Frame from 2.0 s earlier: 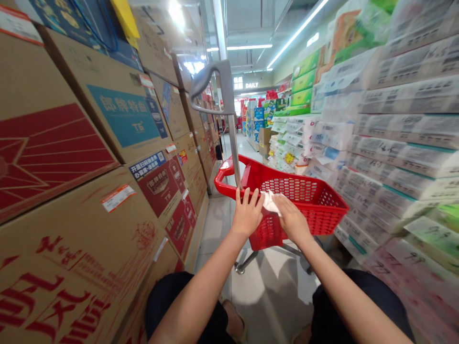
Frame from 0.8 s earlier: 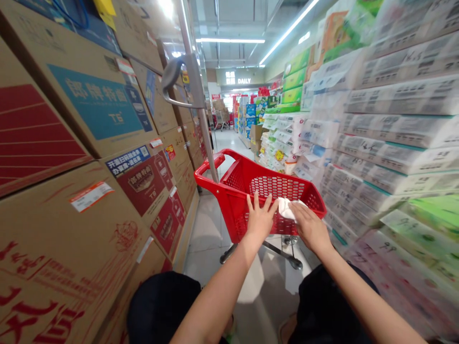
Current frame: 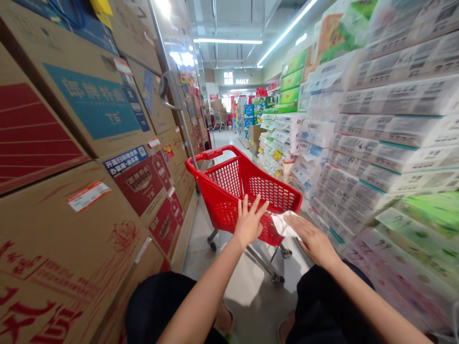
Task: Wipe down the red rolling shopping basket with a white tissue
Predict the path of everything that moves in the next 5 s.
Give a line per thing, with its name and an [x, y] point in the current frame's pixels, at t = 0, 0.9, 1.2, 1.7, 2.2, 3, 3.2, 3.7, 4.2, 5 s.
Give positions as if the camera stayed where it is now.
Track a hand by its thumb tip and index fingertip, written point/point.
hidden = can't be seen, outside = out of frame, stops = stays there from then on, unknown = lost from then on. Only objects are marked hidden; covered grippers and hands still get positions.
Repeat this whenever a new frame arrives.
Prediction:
red rolling shopping basket: [249, 196] [250, 194] [251, 189] [252, 189] [247, 189] [240, 198] [239, 193] [247, 187] [260, 192] [274, 193]
white tissue: [285, 225] [280, 219] [262, 222] [272, 218] [270, 208] [233, 229] [237, 208] [252, 195] [275, 189] [272, 199]
left hand: [261, 225]/[270, 203] [252, 222]/[254, 195] [258, 234]/[258, 209] [265, 237]/[264, 207] [260, 238]/[262, 210] [225, 233]/[219, 211] [228, 226]/[217, 205] [237, 225]/[231, 202] [232, 227]/[232, 204] [232, 224]/[232, 201]
right hand: [299, 236]/[287, 219] [289, 230]/[278, 215] [276, 236]/[260, 218] [280, 228]/[269, 213] [275, 210]/[265, 204] [249, 232]/[233, 222] [250, 214]/[235, 204] [258, 195]/[250, 192] [285, 195]/[275, 184] [282, 207]/[271, 195]

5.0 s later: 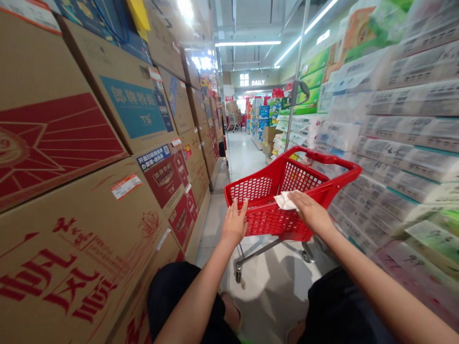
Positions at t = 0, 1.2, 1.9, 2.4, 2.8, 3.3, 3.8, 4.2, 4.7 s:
red rolling shopping basket: [288, 195] [285, 196] [281, 197] stops
white tissue: [286, 201] [314, 190] [308, 195] [320, 181] [297, 197] [289, 203] [277, 209] [296, 198] [281, 209]
left hand: [245, 222]/[246, 200] [273, 224]/[275, 201] [274, 230]/[277, 204] [275, 231]/[279, 204] [277, 233]/[280, 206] [277, 231]/[281, 207] [267, 228]/[267, 202] [264, 230]/[266, 203] [265, 235]/[268, 208]
right hand: [297, 209]/[285, 196] [321, 201]/[312, 188] [322, 204]/[311, 192] [329, 190]/[320, 177] [309, 205]/[297, 193] [300, 213]/[287, 199] [288, 221]/[276, 203] [304, 211]/[293, 195] [295, 222]/[281, 205]

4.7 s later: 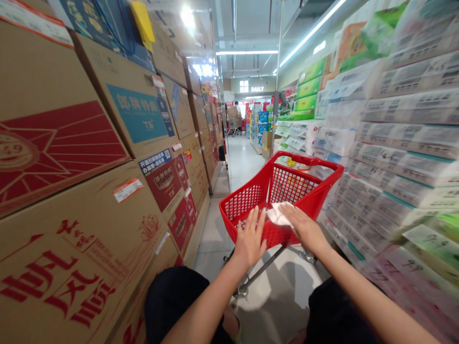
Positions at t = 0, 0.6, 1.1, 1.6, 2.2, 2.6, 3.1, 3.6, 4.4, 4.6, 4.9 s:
red rolling shopping basket: [277, 203] [276, 205] [273, 203] [268, 199] [263, 196] [263, 194] [265, 196] [266, 197] [274, 201] [276, 201] [278, 201]
white tissue: [280, 213] [286, 213] [280, 212] [275, 225] [273, 231] [277, 221] [288, 221] [295, 226] [317, 228] [317, 224] [291, 212]
left hand: [264, 240]/[267, 212] [277, 243]/[280, 215] [265, 240]/[262, 209] [273, 239]/[271, 211] [259, 228]/[264, 210] [268, 236]/[269, 214] [262, 231]/[265, 208] [265, 229]/[272, 207] [262, 216]/[269, 196] [270, 219]/[273, 199] [275, 224]/[280, 203]
right hand: [294, 226]/[280, 209] [296, 228]/[282, 209] [294, 222]/[278, 207] [287, 236]/[272, 221] [289, 247]/[272, 227] [285, 233]/[275, 216] [294, 233]/[286, 216] [304, 245]/[294, 224] [323, 247]/[313, 224] [321, 242]/[313, 219] [293, 226]/[284, 207]

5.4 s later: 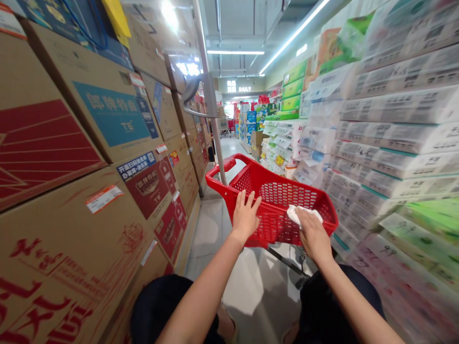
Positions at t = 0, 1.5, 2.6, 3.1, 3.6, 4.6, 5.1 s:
red rolling shopping basket: [272, 203] [278, 209] [266, 202] [261, 205] [251, 204] [252, 203] [244, 205]
white tissue: [302, 215] [259, 199] [317, 223] [305, 233] [304, 221] [296, 222] [262, 242]
left hand: [255, 216]/[259, 197] [248, 207]/[255, 188] [265, 224]/[270, 201] [267, 232]/[269, 206] [254, 232]/[260, 205] [260, 244]/[251, 215] [253, 238]/[243, 215]
right hand: [303, 230]/[294, 210] [252, 210]/[245, 195] [321, 232]/[310, 218] [312, 245]/[299, 228] [310, 232]/[299, 222] [301, 234]/[290, 223] [277, 254]/[256, 239]

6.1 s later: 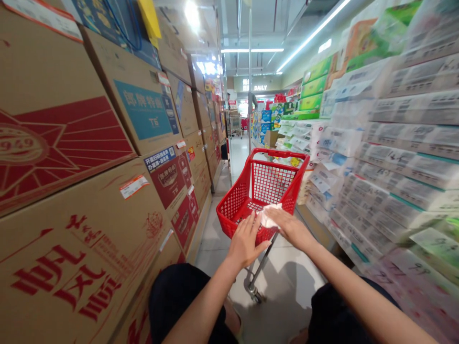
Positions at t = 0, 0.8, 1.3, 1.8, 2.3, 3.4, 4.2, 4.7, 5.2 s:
red rolling shopping basket: [263, 198] [266, 203] [275, 206] [281, 208] [279, 208] [280, 206] [285, 204] [282, 201] [278, 198]
white tissue: [271, 215] [265, 222] [285, 211] [318, 201] [319, 199] [296, 210] [304, 207] [281, 216] [276, 227]
left hand: [270, 244]/[261, 216] [248, 235]/[248, 215] [249, 229]/[250, 211] [263, 233]/[265, 213] [262, 233]/[266, 212] [267, 237]/[271, 214] [263, 244]/[267, 218] [263, 238]/[262, 215] [267, 239]/[265, 213]
right hand: [279, 226]/[265, 214] [271, 229]/[259, 221] [289, 222]/[277, 210] [322, 214]/[310, 198] [325, 212]/[312, 195] [305, 221]/[290, 205] [311, 218]/[298, 202] [292, 229]/[277, 214] [281, 241]/[267, 227]

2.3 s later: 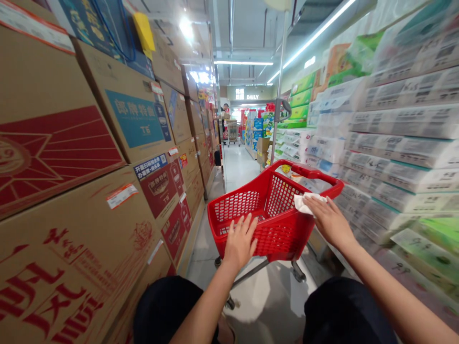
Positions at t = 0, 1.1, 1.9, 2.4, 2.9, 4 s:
red rolling shopping basket: [271, 213] [272, 212] [276, 209] [273, 206] [270, 204] [281, 203]
white tissue: [308, 204] [287, 214] [294, 212] [273, 221] [268, 233] [299, 234]
left hand: [255, 239]/[258, 218] [260, 243]/[263, 220] [256, 250]/[259, 224] [256, 244]/[255, 220] [260, 245]/[257, 219] [277, 253]/[283, 227]
right hand: [314, 216]/[302, 200] [295, 226]/[281, 210] [302, 222]/[289, 207] [284, 234]/[269, 219] [273, 246]/[259, 232] [301, 249]/[292, 228]

